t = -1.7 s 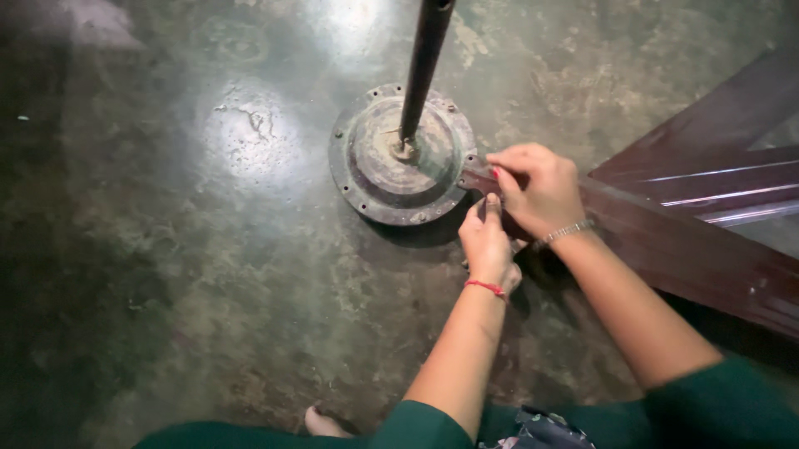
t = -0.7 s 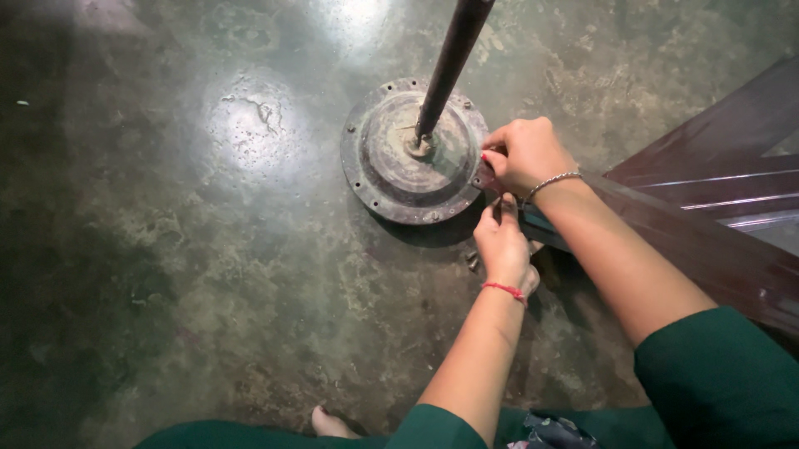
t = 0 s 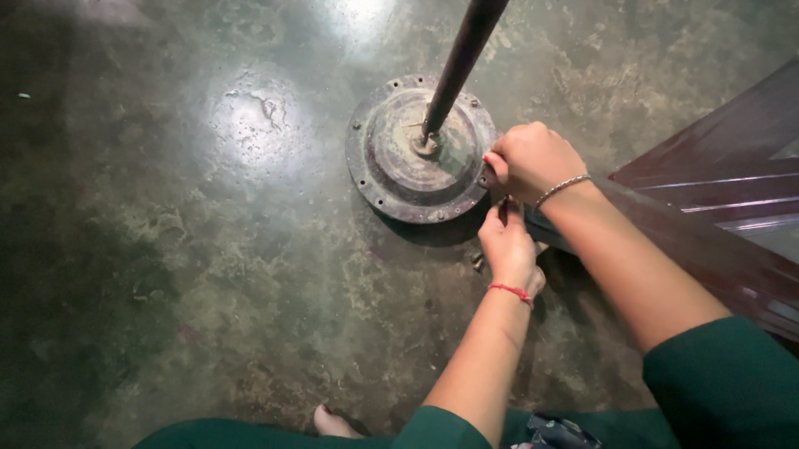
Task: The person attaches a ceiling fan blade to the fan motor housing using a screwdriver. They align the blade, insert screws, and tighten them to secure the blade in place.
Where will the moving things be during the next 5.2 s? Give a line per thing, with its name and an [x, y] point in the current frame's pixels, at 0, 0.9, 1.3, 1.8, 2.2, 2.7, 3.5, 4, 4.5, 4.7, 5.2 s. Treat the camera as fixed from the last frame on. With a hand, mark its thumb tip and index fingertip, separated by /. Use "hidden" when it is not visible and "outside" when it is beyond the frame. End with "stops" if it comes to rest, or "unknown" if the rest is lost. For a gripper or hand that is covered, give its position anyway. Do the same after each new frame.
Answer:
small metal screw: hidden [491, 150] hidden hidden hidden [512, 147] [498, 147] [496, 149] hidden hidden hidden
right hand: [490, 161]/[494, 166] [497, 151]/[493, 141] [499, 169]/[493, 166] [494, 154]/[503, 147] [499, 152]/[501, 143] [523, 152]/[519, 140] [509, 154]/[504, 142] [507, 156]/[501, 143] [498, 152]/[495, 143] stops

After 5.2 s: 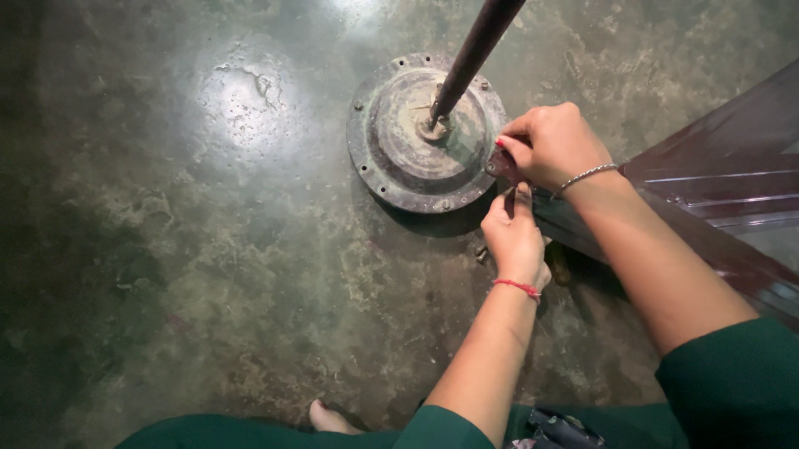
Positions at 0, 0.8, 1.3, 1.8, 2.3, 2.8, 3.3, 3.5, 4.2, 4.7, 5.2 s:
brown fan blade: [689, 242] [684, 240] [645, 237] [636, 236] [620, 236] [664, 241] [670, 238] [679, 241] [673, 239] stops
yellow-handled screwdriver: [561, 267] [561, 267] [561, 267] [561, 267] [561, 267] [600, 273] [644, 279] [691, 212] [615, 150] [609, 141] [607, 135]
right hand: [504, 142]/[500, 134] [498, 154]/[513, 150] [508, 148]/[522, 129] [507, 151]/[519, 138] [526, 135]/[547, 163] [546, 266]/[559, 262] [674, 310]/[679, 289] [715, 251]/[702, 223] [663, 158]/[660, 134] [658, 137]/[659, 123] [661, 125]/[661, 119]

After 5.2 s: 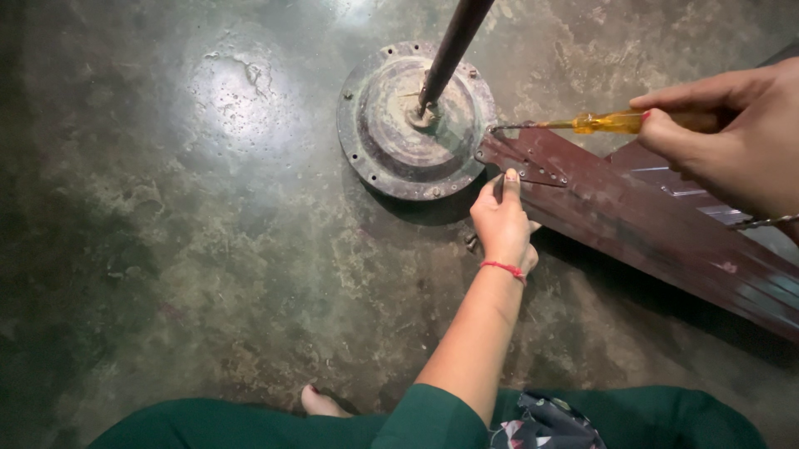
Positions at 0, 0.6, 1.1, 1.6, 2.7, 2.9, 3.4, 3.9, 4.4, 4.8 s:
yellow-handled screwdriver: [593, 123] [587, 113] [578, 85] [587, 87] [574, 91] [561, 104] [571, 108] [564, 103] [552, 101] [580, 101]
right hand: [644, 113]/[644, 107] [625, 136]/[603, 100] [589, 103]/[577, 75] [588, 103]/[583, 72] [579, 108]/[572, 67] [589, 102]/[609, 83] [601, 106]/[623, 93] [627, 82]/[605, 79] [568, 106]/[589, 89] [601, 115]/[593, 92]

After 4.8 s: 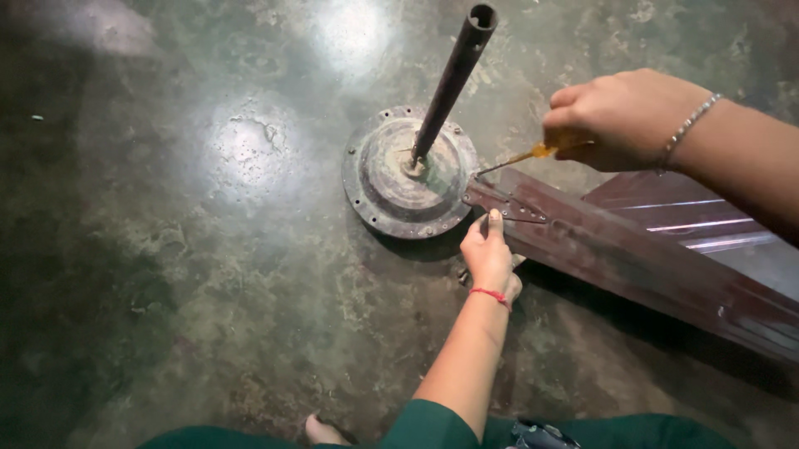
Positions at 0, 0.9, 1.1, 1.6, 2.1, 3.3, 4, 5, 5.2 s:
brown fan blade: [634, 257] [632, 256] [634, 256] [632, 254] [634, 258] [633, 254] [634, 253] [631, 241] [656, 218]
yellow-handled screwdriver: [544, 150] [527, 151] [540, 144] [534, 150] [536, 152] [536, 149] [533, 148] [596, 178] [584, 209]
right hand: [563, 161]/[556, 142] [551, 150]/[578, 137] [556, 156]/[550, 130] [553, 161]/[540, 141] [547, 151]/[546, 139] [547, 155]/[569, 137] [540, 163]/[542, 139] [620, 198]/[614, 188] [597, 231]/[594, 216]

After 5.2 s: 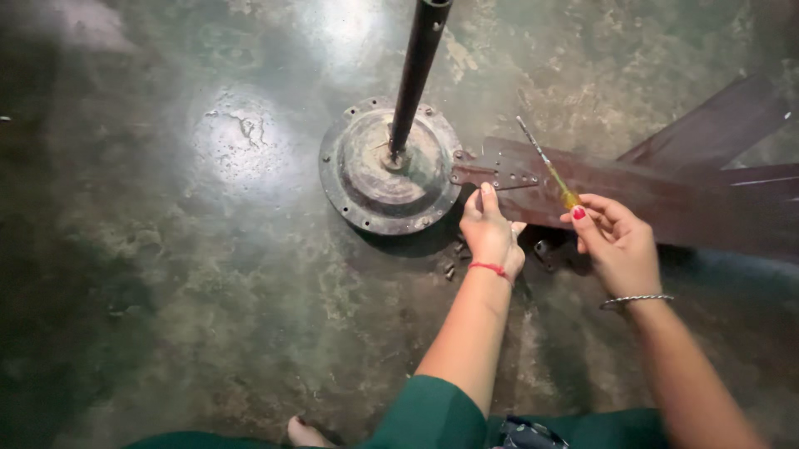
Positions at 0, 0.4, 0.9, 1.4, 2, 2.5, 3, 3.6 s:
brown fan blade: [637, 200] [635, 185] [618, 189] [618, 189] [630, 182] [630, 180] [627, 161] [628, 167]
yellow-handled screwdriver: [566, 193] [589, 197] [481, 240] [471, 245] [538, 137] [536, 128] [628, 193] [621, 188]
left hand: [485, 186]/[489, 185] [480, 184]/[490, 187] [443, 211]/[443, 220] [441, 210]/[442, 213] [494, 194]/[506, 192] [487, 195]/[493, 190] [452, 189]/[456, 191] [451, 196]/[452, 196]
right hand: [579, 216]/[577, 201] [591, 218]/[584, 204] [461, 257]/[469, 246] [468, 254]/[474, 244] [513, 161]/[514, 155] [537, 139]/[550, 136] [603, 175]/[599, 170] [594, 179]/[596, 180]

